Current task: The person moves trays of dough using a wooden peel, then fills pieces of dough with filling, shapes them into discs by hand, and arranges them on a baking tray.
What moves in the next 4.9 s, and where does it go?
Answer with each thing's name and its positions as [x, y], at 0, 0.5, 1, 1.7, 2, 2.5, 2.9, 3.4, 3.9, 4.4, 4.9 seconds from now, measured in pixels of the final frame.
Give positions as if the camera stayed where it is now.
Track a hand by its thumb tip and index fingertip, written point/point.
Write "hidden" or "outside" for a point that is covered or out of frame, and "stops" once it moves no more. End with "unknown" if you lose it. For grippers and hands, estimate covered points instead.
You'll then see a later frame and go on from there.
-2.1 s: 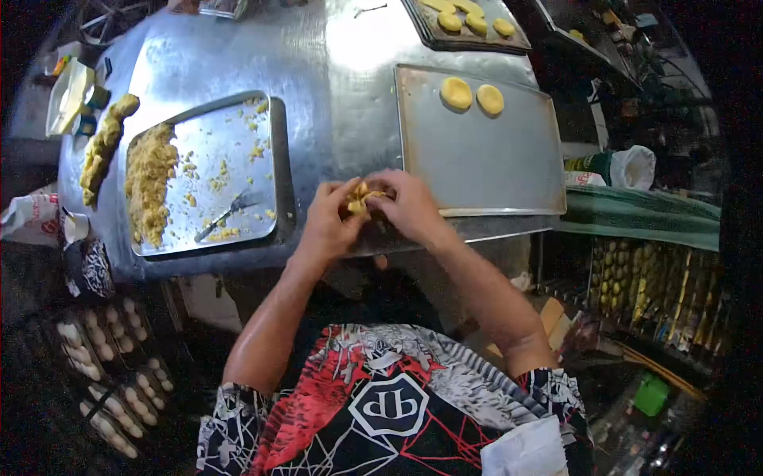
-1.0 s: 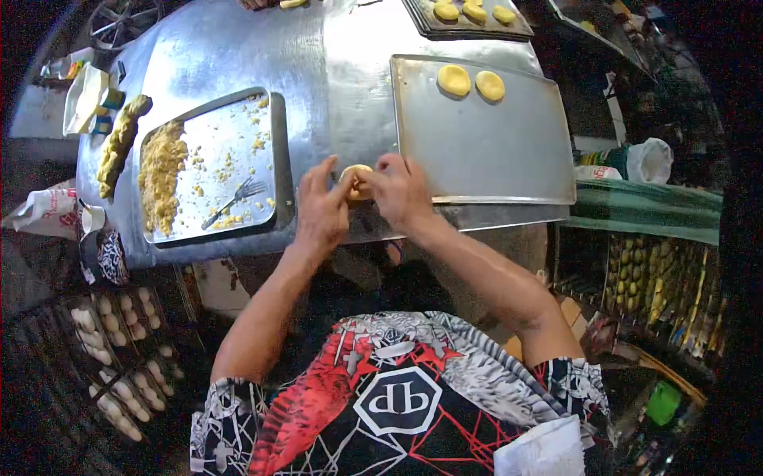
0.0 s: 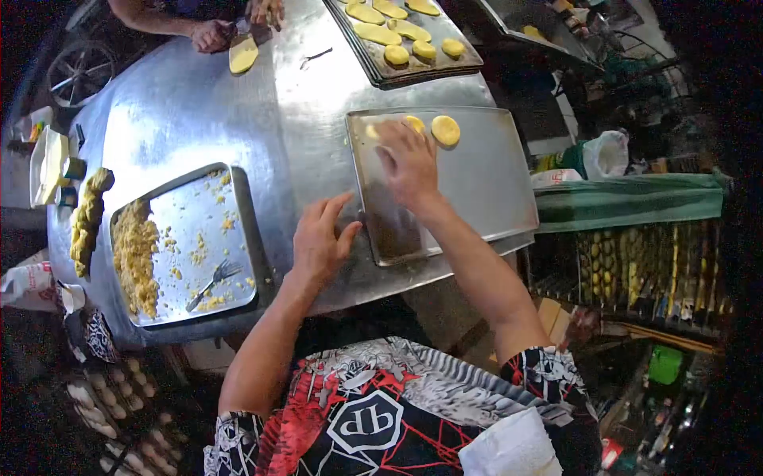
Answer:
round yellow dough disc: [376, 130] [385, 131] stops
round yellow dough disc: [446, 130] [446, 131] [452, 132] [461, 133] stops
round yellow dough disc: hidden hidden hidden hidden hidden [85, 258] [107, 290] [153, 303] [146, 308] [145, 300] [168, 263]
left hand: [353, 224]/[346, 195] [418, 123]/[413, 113] [386, 128]/[377, 118] [207, 244]/[204, 235] [108, 296]/[106, 293] [86, 260]/[84, 263] [107, 299]/[102, 288] [156, 310]/[150, 300] [147, 316]/[142, 305] [142, 303]/[139, 290] [162, 272]/[164, 255]
right hand: [379, 154]/[376, 135] [451, 129]/[458, 120] [430, 126]/[435, 113] [376, 162]/[375, 146] [317, 193]/[320, 179] [231, 260]/[230, 247] [165, 279]/[159, 263] [155, 310]/[154, 303] [137, 243]/[135, 235] [148, 244]/[149, 237] [176, 264]/[174, 239]

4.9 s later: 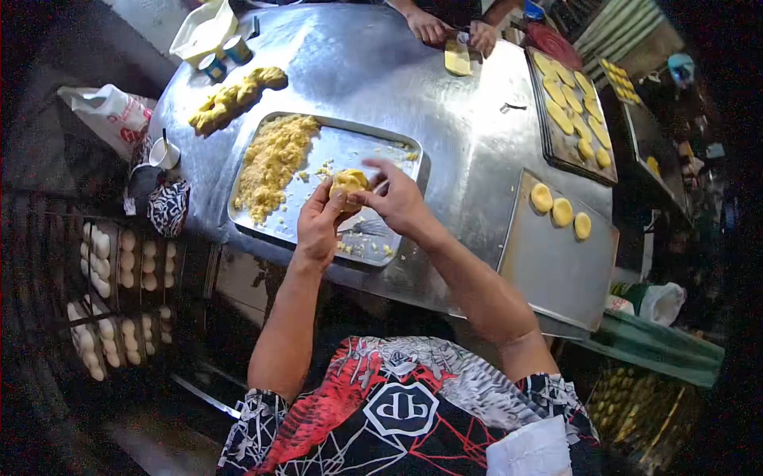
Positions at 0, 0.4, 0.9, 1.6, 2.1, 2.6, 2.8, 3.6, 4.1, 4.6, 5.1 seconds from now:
round yellow dough disc: [348, 187] [345, 189] [400, 230] [454, 276] [451, 277] [456, 277] [446, 285] [609, 230] [608, 227] [602, 235] [601, 234]
left hand: [340, 190]/[346, 178] [338, 191]/[341, 177] [395, 226]/[396, 215] [440, 273]/[455, 256] [437, 275]/[444, 261] [439, 290]/[451, 276] [434, 278]/[435, 263] [540, 272]/[549, 255] [569, 207]/[568, 195] [544, 191]/[539, 177] [571, 204]/[572, 190]
right hand: [358, 192]/[365, 172] [350, 187]/[351, 181] [405, 236]/[402, 225] [459, 274]/[458, 267] [456, 275]/[454, 260] [463, 281]/[462, 262] [437, 240]/[451, 216] [597, 243]/[603, 234] [588, 223]/[593, 218] [606, 234]/[611, 231] [594, 227]/[601, 222]

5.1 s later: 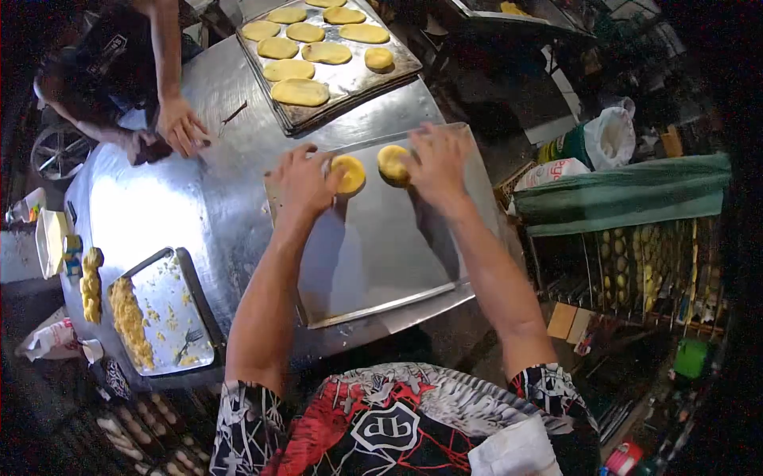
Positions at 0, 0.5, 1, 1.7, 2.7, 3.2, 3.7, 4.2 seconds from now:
round yellow dough disc: [346, 175] [339, 173] [324, 185] [298, 207] stops
round yellow dough disc: [395, 163] [384, 164] [384, 161] [339, 201] stops
round yellow dough disc: [436, 153] [433, 153] [421, 150] [377, 193] stops
round yellow dough disc: hidden hidden hidden [91, 261] [128, 350] [131, 365] [133, 367] [132, 352]
left hand: [337, 169]/[326, 152] [356, 175]/[346, 154] [393, 177]/[380, 151] [89, 262]/[88, 262] [133, 354]/[130, 342] [135, 370]/[130, 363] [136, 372]/[132, 367] [130, 355]/[131, 344]
right hand: [408, 158]/[417, 141] [438, 154]/[453, 135] [426, 146]/[434, 128] [252, 288]/[244, 268] [132, 356]/[129, 348] [126, 322]/[121, 314] [128, 327]/[122, 318] [128, 334]/[128, 320]

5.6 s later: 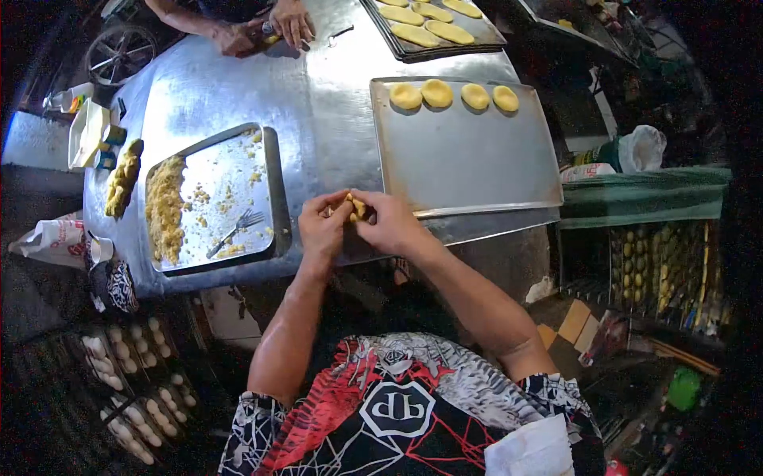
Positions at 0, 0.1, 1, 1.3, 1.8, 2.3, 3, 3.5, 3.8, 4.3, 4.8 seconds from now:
round yellow dough disc: [355, 208] [353, 214] [344, 209] [348, 206] [344, 208] [365, 212] [408, 124] stops
round yellow dough disc: hidden hidden hidden hidden hidden hidden hidden [117, 209] [118, 208] [148, 255] [131, 282]
small yellow dough lump: hidden hidden hidden hidden hidden hidden hidden [109, 207] [111, 207] [143, 246] [106, 219]
left hand: [350, 205]/[341, 189] [347, 214]/[340, 196] [328, 220]/[329, 194] [334, 218]/[338, 197] [321, 210]/[316, 192] [349, 219]/[344, 206] [257, 221]/[247, 203] [115, 208]/[120, 215] [119, 206]/[122, 215] [141, 265]/[137, 256] [129, 300]/[126, 287]
right hand: [360, 211]/[350, 197] [363, 217]/[354, 203] [359, 207]/[351, 198] [361, 211]/[354, 201] [322, 158]/[327, 131] [363, 220]/[361, 193] [415, 99]/[426, 92] [348, 106]/[350, 86] [310, 129]/[310, 113] [174, 232]/[160, 217] [97, 218]/[94, 213]

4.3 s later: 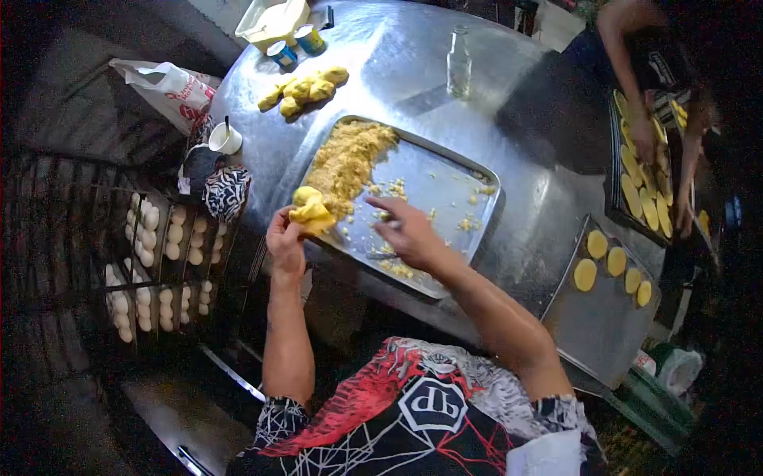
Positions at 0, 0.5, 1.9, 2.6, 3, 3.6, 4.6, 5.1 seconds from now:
round yellow dough disc: [314, 215] [269, 221] [331, 230] [367, 209] [398, 209] [449, 245] [510, 308] [507, 304]
small yellow dough lump: [306, 196] [275, 133] stops
left hand: [300, 220]/[298, 206] [254, 238]/[255, 219] [322, 231]/[320, 214] [350, 203]/[363, 194] [385, 212]/[393, 196] [449, 248]/[451, 234] [505, 314]/[524, 294] [501, 310]/[512, 298]
right hand: [376, 229]/[368, 201] [274, 132]/[273, 124] [356, 184]/[358, 166] [377, 204]/[375, 193] [397, 220]/[403, 209] [458, 244]/[456, 234] [521, 312]/[520, 306] [517, 310]/[517, 296]

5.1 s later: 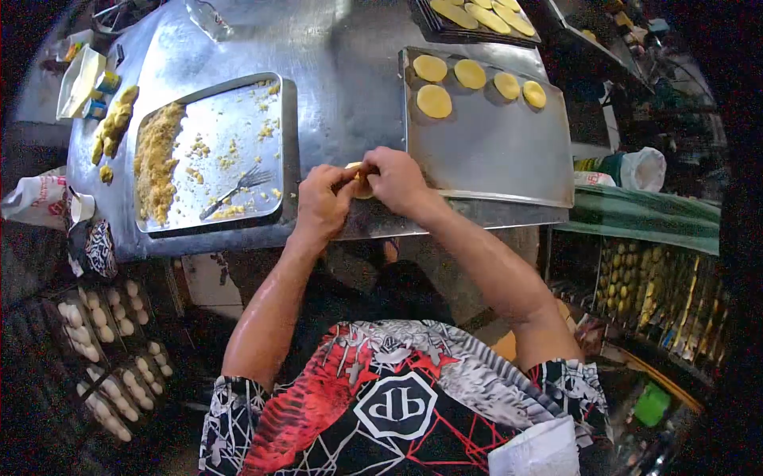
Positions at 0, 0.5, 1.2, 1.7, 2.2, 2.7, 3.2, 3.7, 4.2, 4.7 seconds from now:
round yellow dough disc: [434, 101] [434, 101] [434, 101] [434, 101] [434, 101] [434, 101] [426, 103] [405, 102] stops
round yellow dough disc: [359, 178] [358, 176] [432, 145] [432, 148] [414, 137] [425, 144] [429, 151] stops
small yellow dough lump: [106, 174] [106, 174] [106, 174] [106, 174] [112, 173] [146, 185] [222, 191] [194, 175] [155, 208] [155, 209]
left hand: [349, 186]/[352, 166] [346, 197]/[346, 170] [404, 160]/[398, 132] [156, 171]/[152, 164] [115, 166]/[118, 164] [140, 182]/[138, 176] [221, 192]/[216, 178] [188, 181]/[189, 167] [150, 217]/[146, 210] [151, 218]/[146, 212]
right hand: [372, 177]/[363, 163] [378, 191]/[367, 165] [431, 172]/[434, 137] [435, 99]/[444, 93] [424, 145]/[442, 140] [431, 137]/[436, 120] [425, 104]/[435, 93] [191, 183]/[190, 171] [159, 131]/[160, 121] [166, 135]/[167, 124]

